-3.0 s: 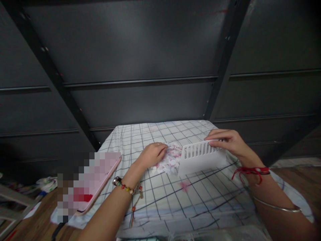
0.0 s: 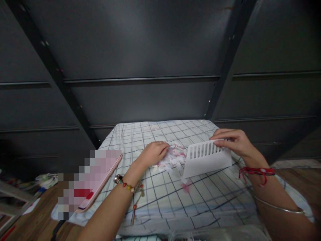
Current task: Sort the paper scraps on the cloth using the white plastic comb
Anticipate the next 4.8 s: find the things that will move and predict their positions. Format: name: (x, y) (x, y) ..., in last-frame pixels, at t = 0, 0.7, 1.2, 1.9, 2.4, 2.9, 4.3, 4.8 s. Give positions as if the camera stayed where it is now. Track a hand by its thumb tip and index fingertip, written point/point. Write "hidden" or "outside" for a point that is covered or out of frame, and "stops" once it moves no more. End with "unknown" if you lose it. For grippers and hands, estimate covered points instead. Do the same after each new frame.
white plastic comb: (208, 158) (211, 150) (207, 156) (206, 157) (205, 152) (206, 156) (204, 153) (212, 153)
right hand: (213, 143)/(210, 142) (216, 138)/(214, 136) (212, 141)/(209, 139) (212, 143)/(209, 141) (210, 140)/(208, 138) (211, 141)/(208, 140) (210, 140)/(208, 139) (217, 140)/(215, 138)

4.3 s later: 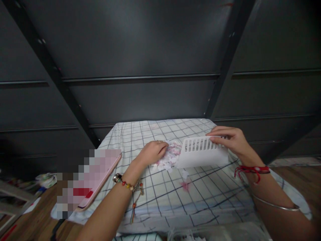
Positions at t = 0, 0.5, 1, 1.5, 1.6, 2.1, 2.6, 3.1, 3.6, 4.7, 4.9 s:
white plastic comb: (203, 152) (211, 151) (211, 150) (205, 155) (206, 154) (208, 153) (223, 182) (195, 204) (190, 215) outside (192, 191)
right hand: (209, 139)/(207, 138) (216, 138)/(213, 136) (215, 137)/(213, 135) (210, 141)/(208, 139) (210, 140)/(208, 139) (218, 140)/(213, 140) (250, 192)/(233, 182) (226, 229)/(215, 230) outside/(205, 236) outside (228, 212)/(212, 205)

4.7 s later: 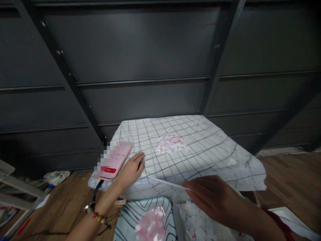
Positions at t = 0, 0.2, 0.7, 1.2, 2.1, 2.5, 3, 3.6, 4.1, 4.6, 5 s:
white plastic comb: (173, 185) (187, 152) (210, 142) (196, 146) (190, 146) (189, 144) (187, 144) (193, 145) (203, 153) (196, 158) (193, 155)
left hand: (143, 162)/(146, 155) (144, 160)/(147, 155) (161, 156)/(155, 145) (160, 159)/(155, 146) (160, 159)/(155, 148) stops
right hand: (193, 188)/(184, 191) (204, 157)/(198, 158) (224, 142)/(218, 144) (210, 145)/(204, 146) (203, 141)/(198, 144) (201, 139)/(196, 142) (200, 140)/(195, 144) (205, 141)/(201, 144) (217, 149)/(211, 151) (214, 156)/(208, 159) (207, 151)/(203, 155)

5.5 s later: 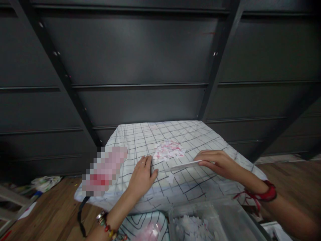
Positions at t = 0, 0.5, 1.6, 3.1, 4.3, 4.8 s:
white plastic comb: (185, 166) (203, 181) (190, 172) (189, 135) (176, 141) (177, 143)
left hand: (155, 169)/(152, 157) (156, 169)/(153, 157) (146, 171)/(146, 159) (156, 140)/(152, 136) (153, 143)/(152, 140) (154, 143)/(152, 141)
right hand: (199, 162)/(195, 165) (217, 165)/(214, 170) (207, 172)/(201, 174) (193, 127)/(192, 128) (180, 132)/(179, 135) (180, 134)/(179, 137)

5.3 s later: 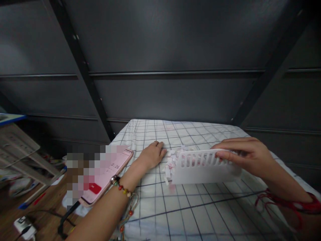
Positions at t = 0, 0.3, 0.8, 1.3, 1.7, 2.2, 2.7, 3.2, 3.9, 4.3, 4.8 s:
white plastic comb: (206, 167) (204, 164) (203, 161) (208, 162) (216, 162) (221, 161) (219, 159) (221, 168) (204, 162) (212, 160) (221, 162)
right hand: (215, 151)/(211, 155) (213, 151)/(210, 154) (214, 149)/(211, 152) (217, 149)/(216, 152) (223, 148)/(221, 151) (227, 146)/(225, 148) (225, 145)/(224, 147) (227, 152)/(227, 155) (214, 151)/(213, 155) (220, 148)/(220, 151) (226, 147)/(224, 149)

